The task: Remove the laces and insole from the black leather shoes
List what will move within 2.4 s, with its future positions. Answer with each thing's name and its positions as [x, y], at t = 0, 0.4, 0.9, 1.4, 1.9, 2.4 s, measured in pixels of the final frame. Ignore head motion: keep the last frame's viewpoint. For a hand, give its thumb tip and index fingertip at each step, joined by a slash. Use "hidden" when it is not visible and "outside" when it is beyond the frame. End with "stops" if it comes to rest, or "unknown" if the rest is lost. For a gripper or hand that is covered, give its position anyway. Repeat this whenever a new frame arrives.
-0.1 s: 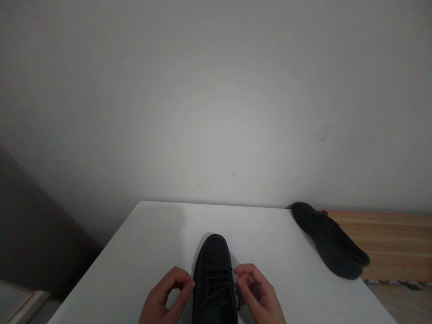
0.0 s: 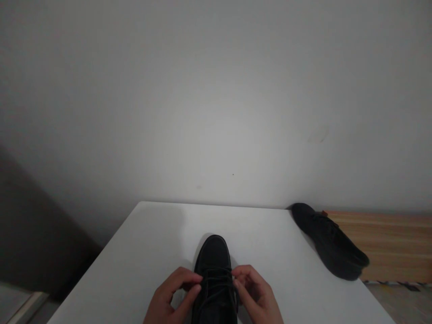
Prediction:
right hand: [235, 279]/[230, 278] [233, 282]/[229, 285] [233, 277]/[232, 286] [236, 274]/[235, 283] [234, 281]/[231, 282] [237, 278]/[234, 286]

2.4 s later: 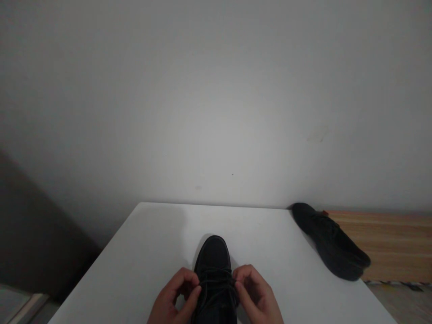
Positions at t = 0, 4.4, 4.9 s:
right hand: [238, 279]/[235, 288] [243, 272]/[244, 284] [254, 271]/[260, 298]

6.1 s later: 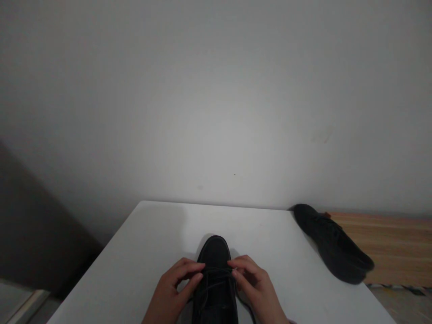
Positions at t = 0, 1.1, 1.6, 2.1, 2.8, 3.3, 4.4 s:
left hand: [201, 275]/[207, 270] [200, 277]/[204, 284] [199, 274]/[203, 280] [199, 280]/[202, 285] [197, 275]/[201, 281] [196, 279]/[198, 283] [196, 268]/[196, 278]
right hand: [233, 270]/[226, 266] [234, 269]/[232, 276] [237, 270]/[233, 277] [240, 266]/[235, 269] [236, 268]/[233, 272] [237, 267]/[234, 270] [239, 269]/[238, 276]

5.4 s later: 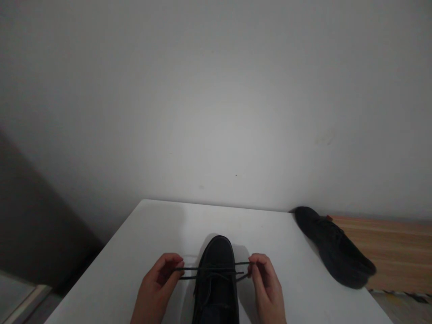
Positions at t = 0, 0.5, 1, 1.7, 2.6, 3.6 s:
black shoelace: [217, 269] [216, 267] [216, 267] [217, 266] [218, 266] [226, 266]
left hand: [185, 265]/[182, 266] [180, 263]/[182, 276] [178, 264]/[178, 276] [177, 265]/[179, 273] [175, 264]/[178, 272] [211, 272]/[219, 262]
right hand: [255, 263]/[250, 265] [242, 267]/[236, 265] [242, 267]/[239, 261] [250, 262]/[242, 260] [274, 254]/[272, 253] [245, 274]/[240, 263]

